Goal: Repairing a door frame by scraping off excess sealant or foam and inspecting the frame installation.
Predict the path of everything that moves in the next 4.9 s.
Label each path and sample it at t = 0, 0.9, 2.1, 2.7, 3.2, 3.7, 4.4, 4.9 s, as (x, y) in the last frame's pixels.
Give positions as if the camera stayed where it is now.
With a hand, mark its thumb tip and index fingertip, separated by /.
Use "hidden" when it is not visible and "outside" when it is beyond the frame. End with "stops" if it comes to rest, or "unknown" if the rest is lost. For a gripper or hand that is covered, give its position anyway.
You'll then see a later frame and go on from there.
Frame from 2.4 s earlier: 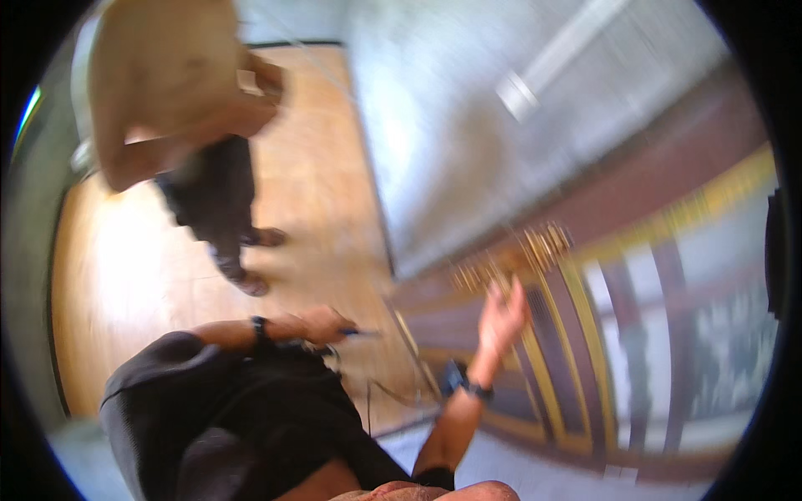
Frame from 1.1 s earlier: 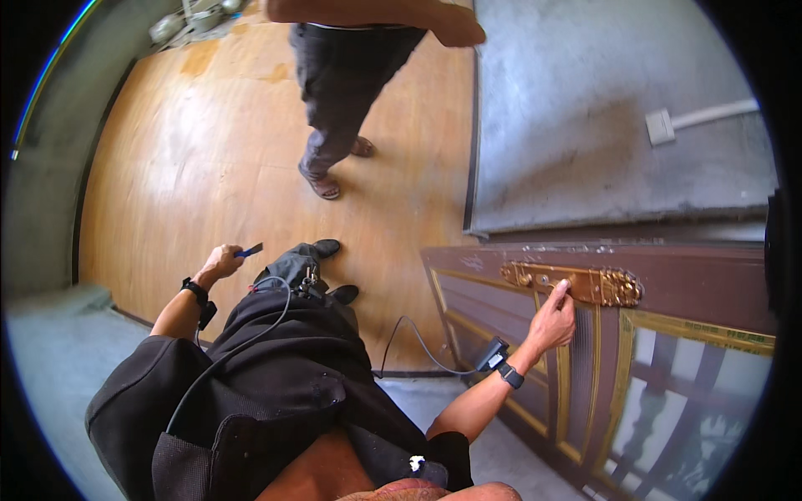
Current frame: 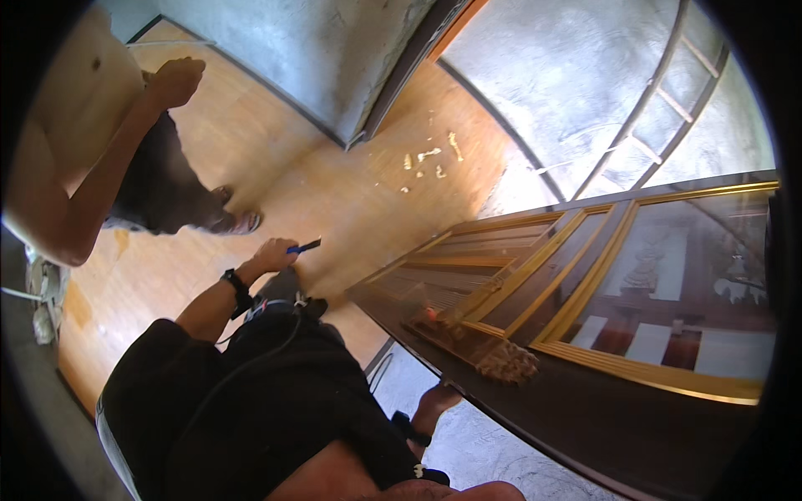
blue-handled putty knife: (302, 247) (376, 206) (370, 141) (434, 144) (451, 124) (496, 131) (540, 170) (544, 171)
brown door with gold trim and glass panel: (564, 288) (600, 325) (642, 205) stops
left hand: (294, 254)/(296, 247) (369, 208)/(370, 206) (373, 142)/(369, 141) (433, 141)/(429, 141) (449, 122)/(447, 125) (496, 128)/(492, 130) (541, 165)/(538, 167) (545, 168)/(542, 167)
right hand: (463, 378)/(463, 366) (375, 380)/(373, 382) (500, 220)/(495, 222) (500, 213)/(495, 215) (515, 190)/(511, 196) (521, 196)/(516, 203) (542, 202)/(535, 206) (575, 200)/(572, 206)

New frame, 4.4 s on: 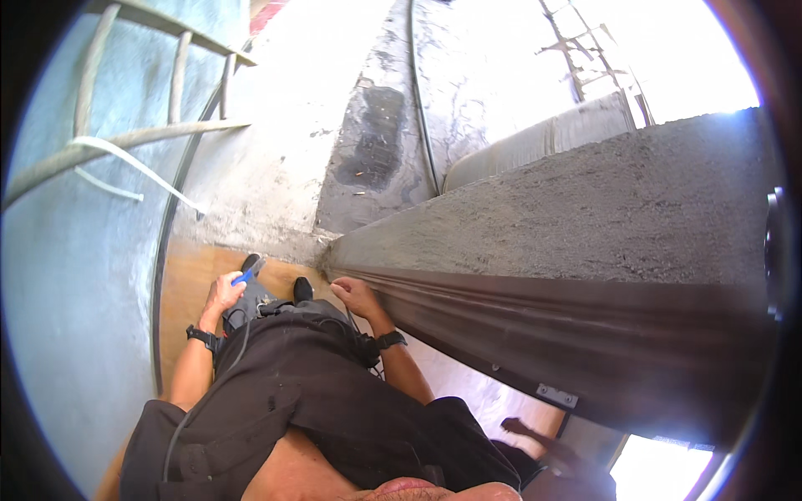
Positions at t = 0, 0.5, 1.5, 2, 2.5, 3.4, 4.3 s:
blue-handled putty knife: (248, 273) (212, 227) (258, 216) (215, 205) (210, 233) (191, 247) (252, 231)
left hand: (241, 279)/(242, 274) (208, 229)/(208, 231) (253, 216)/(254, 215) (217, 205)/(222, 203) (205, 236)/(204, 237) (196, 245)/(199, 247) (246, 224)/(245, 225)
right hand: (333, 283)/(334, 281) (333, 262)/(340, 257) (613, 316)/(661, 350) (636, 349)/(676, 412) (633, 352)/(671, 373) (285, 328)/(299, 322) (225, 362)/(225, 361)

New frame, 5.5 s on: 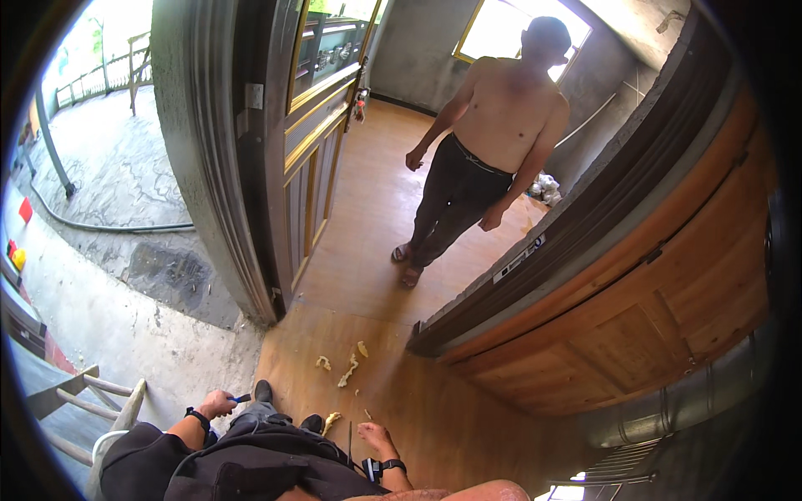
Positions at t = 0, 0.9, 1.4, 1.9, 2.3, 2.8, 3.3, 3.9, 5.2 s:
blue-handled putty knife: (238, 398) (241, 406) (222, 382) (203, 379) (208, 365) (225, 342) (255, 318) (309, 272) (419, 128)
left hand: (233, 402)/(233, 405) (236, 410)/(238, 411) (215, 386)/(218, 388) (198, 382)/(202, 383) (203, 367)/(207, 368) (222, 345)/(226, 348) (255, 319)/(256, 321) (310, 269)/(307, 271) (413, 126)/(412, 126)
right hand: (356, 423)/(358, 423) (357, 392)/(358, 393) (319, 374)/(324, 375) (332, 263)/(335, 260) (353, 78)/(386, 66) (371, 81)/(394, 71) (346, 224)/(358, 218) (357, 231)/(357, 237) (413, 128)/(406, 132)

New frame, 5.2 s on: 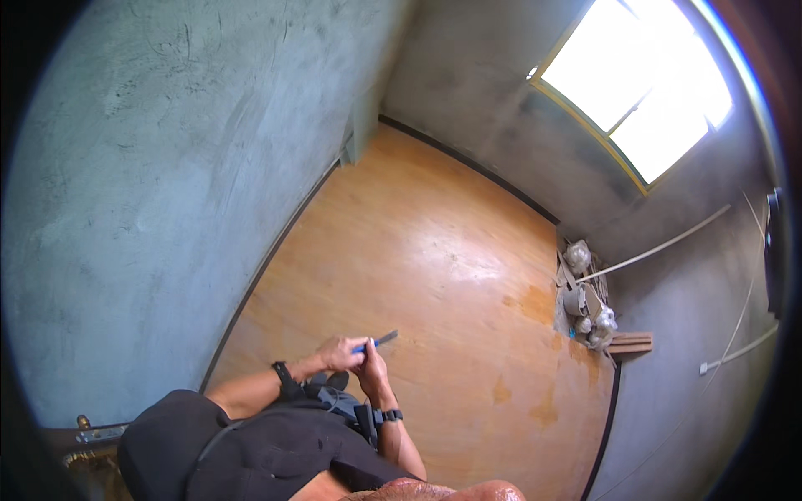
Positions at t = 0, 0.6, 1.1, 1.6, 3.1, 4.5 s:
blue-handled putty knife: (373, 343) (436, 227) (441, 148) (458, 126) (467, 102) hidden
left hand: (351, 351)/(357, 334) (427, 228)/(429, 226) (438, 152)/(437, 151) (456, 126)/(455, 126) (464, 98)/(465, 101) (470, 114)/(471, 118)
right hand: (360, 336)/(343, 340) (429, 225)/(417, 233) (471, 152)/(465, 159) (497, 126)/(493, 130) (538, 90)/(545, 100) (518, 90)/(525, 99)

